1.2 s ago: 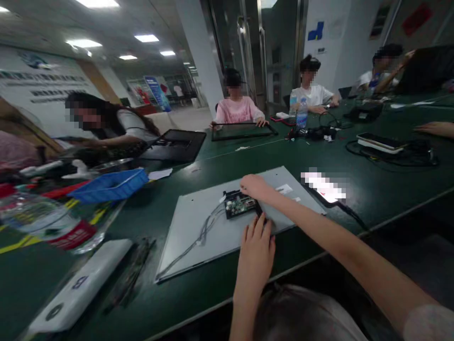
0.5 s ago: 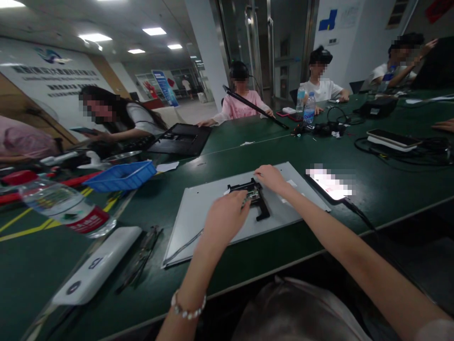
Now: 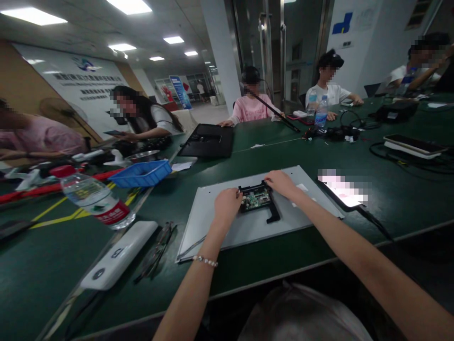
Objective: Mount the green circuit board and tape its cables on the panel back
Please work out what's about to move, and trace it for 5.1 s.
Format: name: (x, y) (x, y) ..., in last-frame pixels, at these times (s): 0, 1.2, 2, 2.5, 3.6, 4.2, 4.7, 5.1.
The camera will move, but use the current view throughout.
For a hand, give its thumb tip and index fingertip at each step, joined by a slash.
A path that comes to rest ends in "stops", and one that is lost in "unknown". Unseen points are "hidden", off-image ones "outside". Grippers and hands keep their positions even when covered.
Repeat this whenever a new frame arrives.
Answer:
gray wire bundle: (196, 244) (195, 246) (205, 237) stops
left hand: (241, 194)/(239, 196) (239, 194)/(239, 195) (251, 197)/(246, 195) (252, 197)/(246, 193) stops
right hand: (267, 180)/(265, 182) (268, 182)/(265, 182) (272, 178)/(271, 179) (274, 186)/(275, 180) (337, 192)/(345, 165) (285, 195)/(278, 183) (286, 186)/(282, 184) (286, 187)/(284, 187)

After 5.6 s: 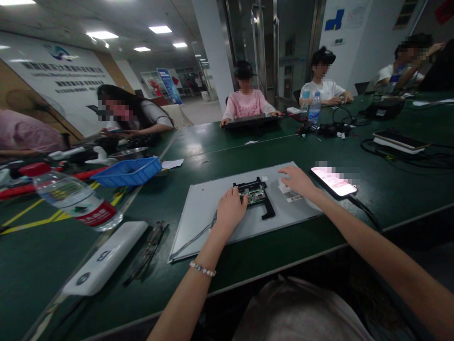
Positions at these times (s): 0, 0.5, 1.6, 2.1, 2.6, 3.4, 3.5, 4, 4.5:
right hand: (282, 178)/(277, 172) (266, 180)/(262, 176) (268, 178)/(265, 179) (263, 176)/(259, 175) (258, 181)/(256, 184) stops

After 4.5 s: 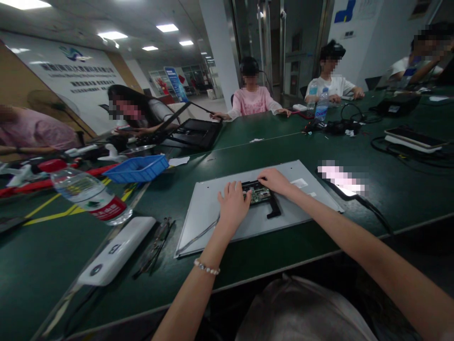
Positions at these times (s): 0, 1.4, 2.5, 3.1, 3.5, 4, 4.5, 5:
white flat ribbon cable: (300, 183) (292, 187) (281, 202) (281, 202) (274, 205) (272, 206) (282, 183) (286, 186)
gray wire bundle: (203, 233) (203, 233) (203, 233) (203, 233) (203, 233) (194, 239) (195, 241) (192, 244)
left hand: (248, 191)/(242, 183) (267, 204)/(272, 194) (269, 208)/(280, 203) (269, 207)/(278, 202) (246, 187)/(250, 180) (238, 188)/(237, 186) (238, 190)/(239, 190) (225, 187)/(227, 186)
right hand: (260, 180)/(258, 184) (296, 185)/(293, 184) (286, 198)/(283, 196) (280, 196)/(275, 193) (281, 199)/(275, 195) (279, 202)/(273, 197) (293, 181)/(291, 177) (276, 181)/(270, 176)

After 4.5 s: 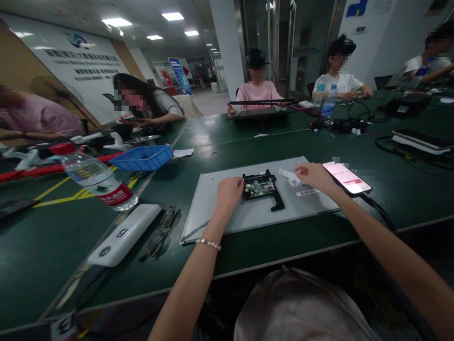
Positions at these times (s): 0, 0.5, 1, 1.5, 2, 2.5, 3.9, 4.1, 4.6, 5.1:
white flat ribbon cable: (289, 175) (294, 176) (301, 177) stops
gray wire bundle: (199, 228) (196, 231) (194, 231) (231, 193) (233, 193) (235, 194) stops
left hand: (242, 182)/(242, 183) (230, 178)/(231, 178) (230, 180)/(229, 183) (224, 178)/(222, 170) (227, 183)/(221, 179) (225, 179)/(213, 171) (232, 180)/(220, 174) (234, 181)/(220, 174) (235, 181)/(228, 184) (235, 185)/(231, 189)
right hand: (297, 176)/(295, 172) (280, 175)/(275, 169) (265, 170)/(262, 172) (276, 166)/(271, 166) (272, 171)/(269, 167) (281, 158)/(277, 153) (307, 169)/(306, 152) (282, 168)/(281, 155) (277, 175)/(274, 171) (278, 171)/(276, 174)

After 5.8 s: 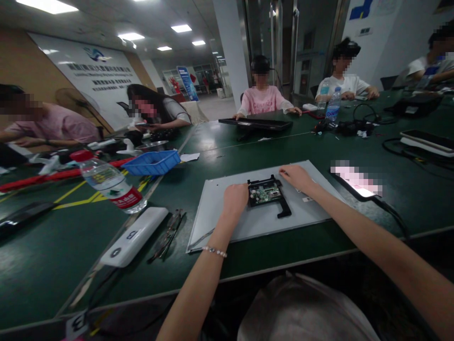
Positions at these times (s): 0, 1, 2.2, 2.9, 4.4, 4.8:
white flat ribbon cable: (302, 183) (302, 183) (302, 183) (302, 183) (289, 199) (289, 201)
gray wire bundle: (204, 238) (221, 218) stops
left hand: (247, 188)/(247, 191) (266, 194)/(254, 191) (264, 193)/(255, 188) (261, 192)/(257, 186) (280, 208)/(290, 204) (280, 207)/(290, 203)
right hand: (282, 173)/(280, 174) (269, 179)/(267, 181) (267, 178)/(265, 180) (297, 176)/(289, 171) (293, 197)/(290, 198) (289, 198)/(283, 199)

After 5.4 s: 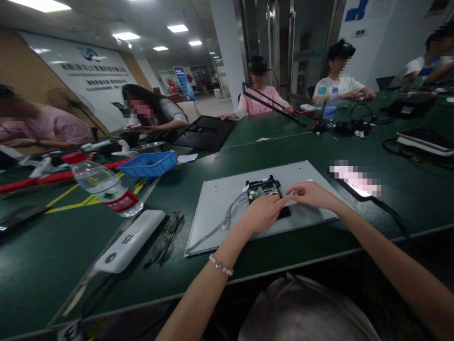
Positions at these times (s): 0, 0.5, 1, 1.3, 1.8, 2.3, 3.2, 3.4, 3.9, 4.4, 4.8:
white flat ribbon cable: (290, 201) (297, 187) (296, 187) (296, 188) (295, 188) hidden hidden hidden hidden hidden hidden
gray wire bundle: (224, 222) (201, 242) (201, 241) (200, 242) (238, 200) (240, 198) (240, 198) (240, 198) (240, 198) (203, 240) (204, 238)
left hand: (280, 208)/(289, 201) (243, 186)/(242, 184) (245, 189)/(244, 191) (243, 189)/(244, 192) (232, 186)/(234, 186) (235, 187)/(235, 189) (233, 188)/(232, 185) (231, 189)/(230, 185) unknown
right hand: (292, 198)/(286, 196) (306, 180)/(303, 180) (280, 184)/(273, 181) (267, 182)/(264, 181) (282, 171)/(277, 172) (285, 174)/(279, 171) (282, 177)/(278, 165) (280, 182)/(275, 172) stops

